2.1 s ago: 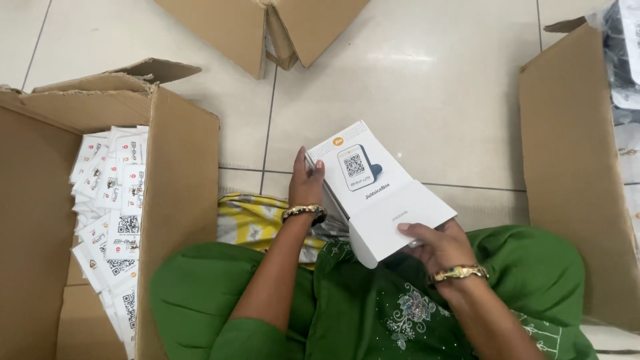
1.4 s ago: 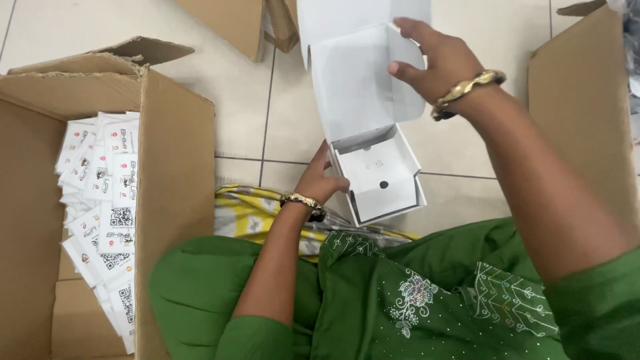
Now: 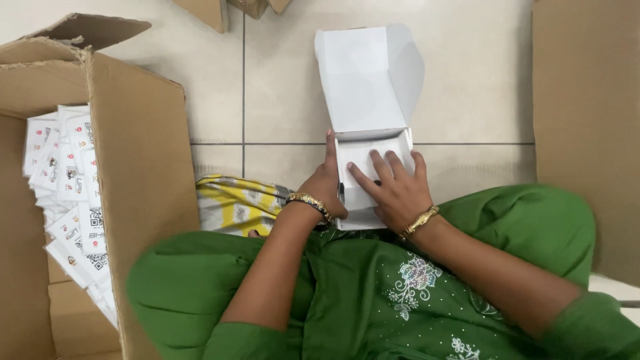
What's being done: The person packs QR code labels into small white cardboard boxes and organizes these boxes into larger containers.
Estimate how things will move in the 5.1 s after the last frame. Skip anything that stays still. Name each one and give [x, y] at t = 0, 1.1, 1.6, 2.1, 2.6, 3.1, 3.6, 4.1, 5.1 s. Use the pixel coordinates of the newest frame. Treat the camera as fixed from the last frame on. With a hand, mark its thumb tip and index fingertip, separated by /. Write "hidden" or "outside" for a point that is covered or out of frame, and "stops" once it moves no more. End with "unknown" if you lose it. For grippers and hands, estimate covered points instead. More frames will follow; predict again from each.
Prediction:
white JioVoiceBox cardboard box: [372, 175] [373, 180] [380, 169] [377, 160] [454, 197] [434, 170] [434, 170] [434, 170] [374, 154]
plastic-wrapped QR speaker device: hidden hidden hidden hidden outside outside [607, 257] [389, 158] [373, 169]
left hand: [345, 215]/[324, 128] [329, 192]/[339, 138] [336, 196]/[325, 143] [321, 191]/[313, 132] [388, 210]/[386, 151] [445, 230]/[444, 191] [577, 296]/outside [360, 138]/[347, 140] [355, 224]/[345, 143]
right hand: [379, 199]/[352, 163] [381, 200]/[363, 151] [366, 182]/[366, 152] [358, 169]/[348, 139] outside outside [568, 164]/[541, 157] [396, 157]/[388, 161] [387, 224]/[399, 134]

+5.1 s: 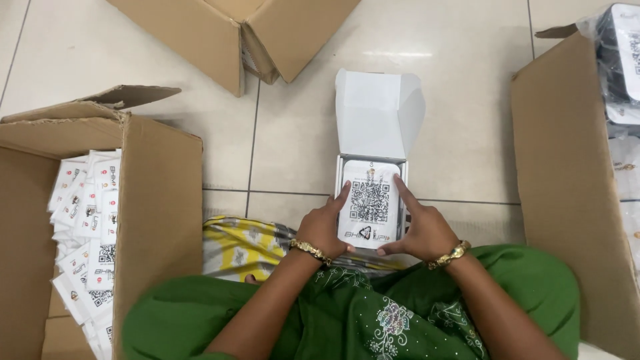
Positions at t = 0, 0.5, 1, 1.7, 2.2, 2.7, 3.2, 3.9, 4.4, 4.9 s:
white JioVoiceBox cardboard box: [372, 190] [392, 195] [378, 193] [378, 193] [378, 193] [375, 196] [379, 202] [394, 207] [387, 223] [369, 199]
plastic-wrapped QR speaker device: [370, 203] [384, 227] [293, 306] [293, 306] hidden hidden hidden hidden hidden hidden
white QR code label: hidden hidden [125, 262] [215, 239] [371, 199] [374, 207] [375, 215] [375, 215] hidden hidden
left hand: [353, 253]/[348, 178] [361, 248]/[352, 200] [143, 278]/[102, 276] [167, 311]/[111, 237] [346, 234]/[339, 196] [359, 232]/[360, 207] [338, 227]/[316, 199] [357, 219]/[352, 156] [319, 225]/[354, 183] [338, 201]/[326, 178]
right hand: [382, 256]/[398, 174] [396, 249]/[419, 172] [108, 318]/[95, 289] [251, 259]/[259, 202] [379, 212]/[395, 187] [464, 110]/[416, 127] [418, 205]/[426, 162] [424, 214]/[432, 165] [437, 246]/[418, 195] [401, 200]/[409, 176]

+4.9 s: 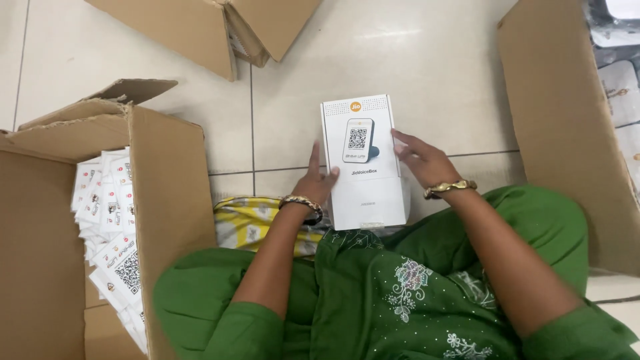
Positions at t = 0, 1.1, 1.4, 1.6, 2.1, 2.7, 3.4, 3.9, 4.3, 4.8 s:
white JioVoiceBox cardboard box: [363, 163] [359, 157] [402, 145] outside hidden hidden hidden hidden hidden hidden
white JioVoiceBox cardboard box: hidden hidden hidden hidden outside outside [276, 178] [396, 179] [372, 175] [378, 172]
left hand: [336, 172]/[322, 152] [342, 202]/[353, 167] [379, 188]/[392, 159] [384, 72]/[392, 28] outside outside [311, 232]/[202, 195] [374, 192]/[357, 151] [342, 163]/[302, 146] [319, 151]/[303, 157]
right hand: [393, 157]/[399, 136] [380, 192]/[364, 161] [414, 178]/[401, 150] [430, 60]/[437, 14] [357, 174]/[357, 148] outside [334, 212]/[344, 142] [437, 146]/[436, 127] [402, 168]/[403, 164] [438, 178]/[438, 172]

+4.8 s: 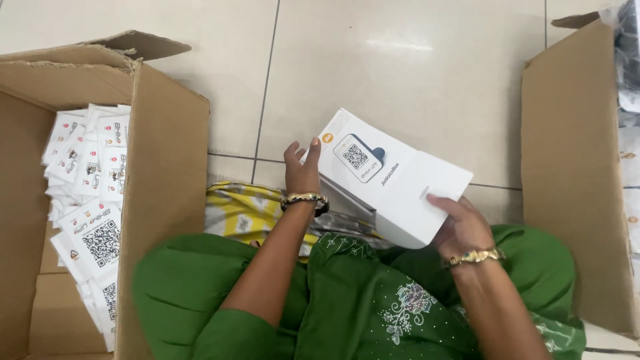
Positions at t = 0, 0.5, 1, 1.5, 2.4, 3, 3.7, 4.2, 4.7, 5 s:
white JioVoiceBox cardboard box: [375, 175] [401, 182] [400, 184] [403, 181] [397, 177] [405, 176] [408, 171] [408, 171] [408, 171] [409, 160]
plastic-wrapped QR speaker device: hidden hidden hidden hidden hidden outside outside [497, 308] [399, 176] [414, 172]
left hand: [318, 141]/[299, 144] [361, 185]/[331, 141] [372, 210]/[350, 143] [371, 214]/[354, 141] [374, 223]/[360, 165] [367, 205]/[364, 154] outside [443, 244]/[446, 243] [380, 190]/[343, 155] [384, 216]/[361, 152]
right hand: [434, 192]/[434, 185] [454, 232]/[451, 202] [497, 174]/[486, 154] [443, 162]/[462, 113] [408, 190]/[412, 155] [637, 210]/outside outside [491, 264]/[484, 228] [405, 167]/[428, 151] [417, 215]/[444, 145]

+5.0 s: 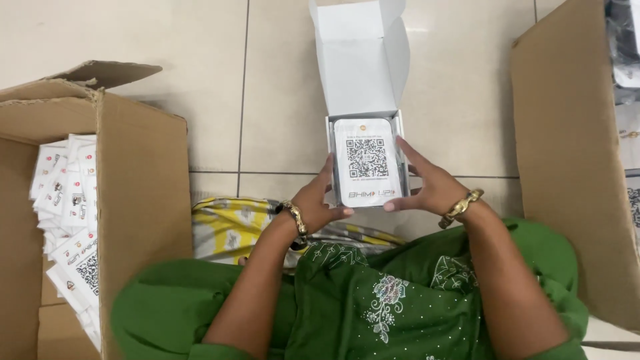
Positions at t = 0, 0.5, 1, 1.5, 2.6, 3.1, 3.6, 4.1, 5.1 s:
white JioVoiceBox cardboard box: [366, 150] [364, 151] [376, 155] [376, 155] [376, 155] [377, 139] [382, 144] [381, 147] [372, 170]
plastic-wrapped QR speaker device: [367, 161] [362, 161] [309, 211] [309, 211] hidden hidden hidden hidden hidden
white QR code label: hidden hidden [84, 275] [108, 265] [373, 158] [374, 154] [373, 158] [373, 158] hidden
left hand: [353, 208]/[325, 148] [347, 206]/[335, 145] [130, 249]/[108, 239] [119, 273]/[103, 278] [363, 195]/[355, 150] [360, 178]/[350, 154] [342, 157]/[330, 94] [348, 154]/[335, 96] [300, 184]/[334, 133]
right hand: [385, 204]/[405, 131] [378, 208]/[391, 131] [237, 190]/[233, 143] [166, 248]/[155, 224] [399, 156]/[422, 153] [452, 83]/[442, 58] [420, 159]/[431, 106] [420, 160]/[433, 103] [439, 188]/[413, 138]

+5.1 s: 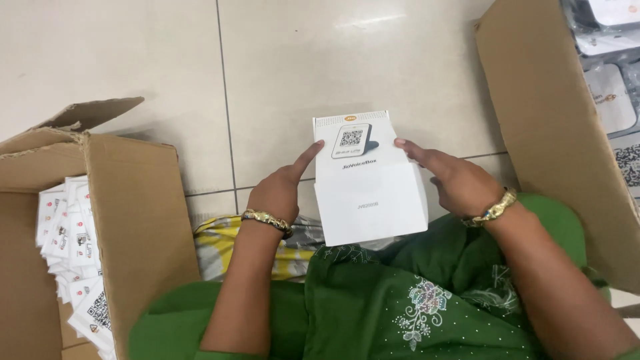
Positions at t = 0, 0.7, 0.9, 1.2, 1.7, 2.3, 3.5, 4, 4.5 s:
white JioVoiceBox cardboard box: [362, 175] [350, 176] [354, 175] [356, 169] [338, 148] [390, 120] hidden hidden hidden
left hand: [291, 196]/[319, 140] [342, 219]/[330, 214] [344, 218]/[333, 219] [346, 214]/[328, 207] [325, 176]/[332, 148] [375, 165]/[381, 142] outside outside outside
right hand: [433, 185]/[401, 138] [386, 220]/[384, 198] [388, 221]/[384, 197] [391, 216]/[391, 178] [361, 180]/[338, 149] [413, 154]/[399, 134] outside outside outside

